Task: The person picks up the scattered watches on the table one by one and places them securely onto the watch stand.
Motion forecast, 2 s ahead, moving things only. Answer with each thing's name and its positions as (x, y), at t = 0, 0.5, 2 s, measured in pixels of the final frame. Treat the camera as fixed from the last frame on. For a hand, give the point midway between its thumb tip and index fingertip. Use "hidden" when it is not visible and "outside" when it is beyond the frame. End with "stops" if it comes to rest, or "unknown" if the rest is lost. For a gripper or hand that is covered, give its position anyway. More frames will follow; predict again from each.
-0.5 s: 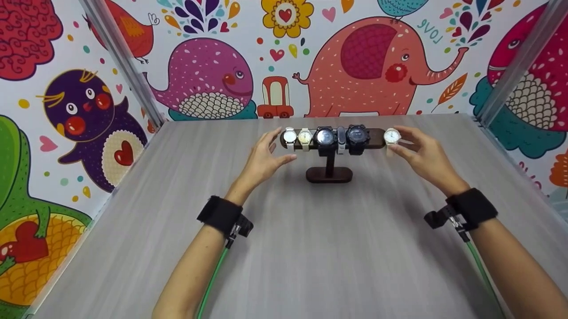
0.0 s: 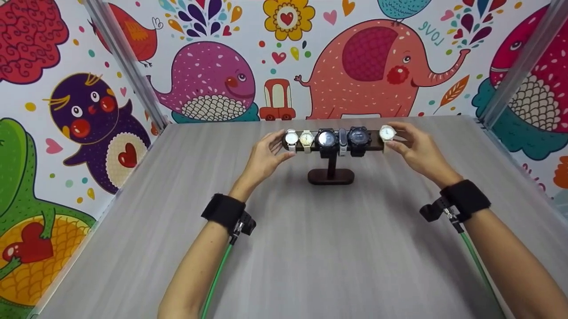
right hand: (385, 138) (381, 141) (375, 143)

